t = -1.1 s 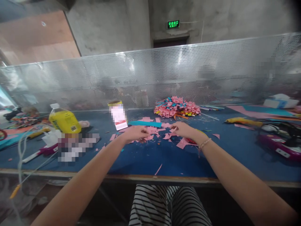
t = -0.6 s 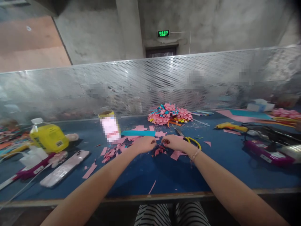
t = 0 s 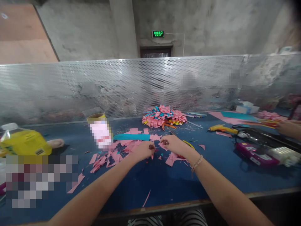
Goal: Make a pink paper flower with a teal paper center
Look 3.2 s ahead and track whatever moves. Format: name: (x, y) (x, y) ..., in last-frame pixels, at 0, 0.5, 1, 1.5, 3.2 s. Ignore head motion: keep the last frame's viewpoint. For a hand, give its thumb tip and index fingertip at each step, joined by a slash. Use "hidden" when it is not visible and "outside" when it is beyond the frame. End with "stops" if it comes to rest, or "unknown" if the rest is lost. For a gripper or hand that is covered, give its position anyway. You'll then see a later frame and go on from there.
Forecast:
yellow hot glue gun: (221, 129) (221, 129) (221, 129) (221, 129) (210, 108)
pink paper flower: hidden hidden (147, 138) (155, 142) (148, 141)
left hand: (154, 151)/(155, 153) (142, 133)/(141, 136) (149, 139)/(147, 141) (153, 143)/(154, 143) (148, 140)/(146, 141)
right hand: (167, 146)/(160, 145) (164, 145)/(160, 143) (158, 145)/(156, 144) (156, 145)/(156, 141) (217, 114)/(216, 111)

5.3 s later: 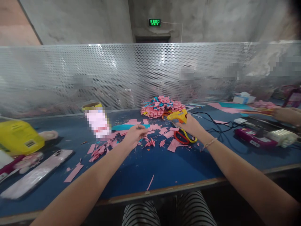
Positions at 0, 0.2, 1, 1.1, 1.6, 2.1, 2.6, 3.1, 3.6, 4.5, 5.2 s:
yellow hot glue gun: (179, 116) (180, 118) (184, 125) stops
folded pink paper petal: hidden hidden (152, 139) (154, 133) (157, 129) (156, 129) hidden hidden hidden hidden hidden
left hand: (150, 130)/(145, 129) (148, 130)/(143, 128) (147, 130)/(144, 129) (148, 130)/(144, 128) (150, 131)/(147, 130) (152, 131)/(147, 130) (152, 131)/(147, 129) (152, 131)/(148, 129) (152, 130)/(149, 129) stops

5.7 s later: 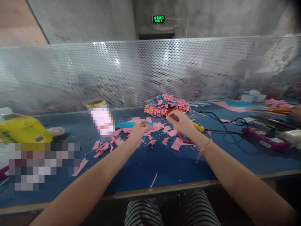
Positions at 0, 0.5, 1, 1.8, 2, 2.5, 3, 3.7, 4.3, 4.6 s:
yellow hot glue gun: (197, 127) (189, 120) (183, 114) (168, 112) (168, 112) (169, 111) (172, 110) (193, 127) stops

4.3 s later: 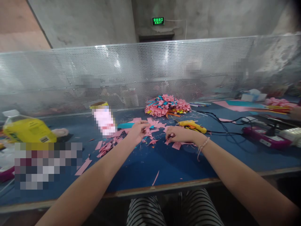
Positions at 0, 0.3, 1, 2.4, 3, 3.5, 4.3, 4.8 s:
pink paper flower: (151, 125) (151, 125) (152, 124) (156, 125) (157, 125) stops
folded pink paper petal: (168, 141) (168, 140) (168, 125) (165, 122) (163, 124) (162, 124) hidden hidden
left hand: (151, 125)/(148, 122) (152, 125)/(148, 123) (152, 125)/(148, 124) (155, 128)/(153, 126) (155, 127)/(154, 126) (156, 128)/(155, 126) (159, 127)/(156, 126) (158, 127)/(157, 128)
right hand: (168, 141)/(167, 141) (168, 142)/(170, 140) (170, 125)/(168, 123) (166, 121)/(164, 121) (163, 124)/(166, 124) stops

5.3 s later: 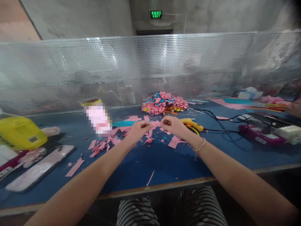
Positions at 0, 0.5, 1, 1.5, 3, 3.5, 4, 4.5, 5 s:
left hand: (153, 126)/(152, 128) (153, 126)/(152, 128) (153, 126)/(152, 129) (154, 127)/(153, 128) (155, 127)/(154, 129) (156, 128)/(155, 129) (157, 129)/(155, 131) (159, 131)/(155, 132) (156, 127)/(153, 129)

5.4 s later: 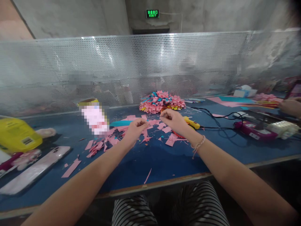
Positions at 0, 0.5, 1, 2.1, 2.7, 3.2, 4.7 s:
yellow hot glue gun: (190, 122) (183, 120) (181, 116) (164, 110) (163, 110) (161, 111) (166, 108)
right hand: (162, 118)/(162, 118) (183, 123)/(188, 123) (183, 119)/(177, 118) (158, 124)/(161, 120) (158, 123)/(160, 118) (158, 124)/(160, 119) (156, 123)/(163, 115)

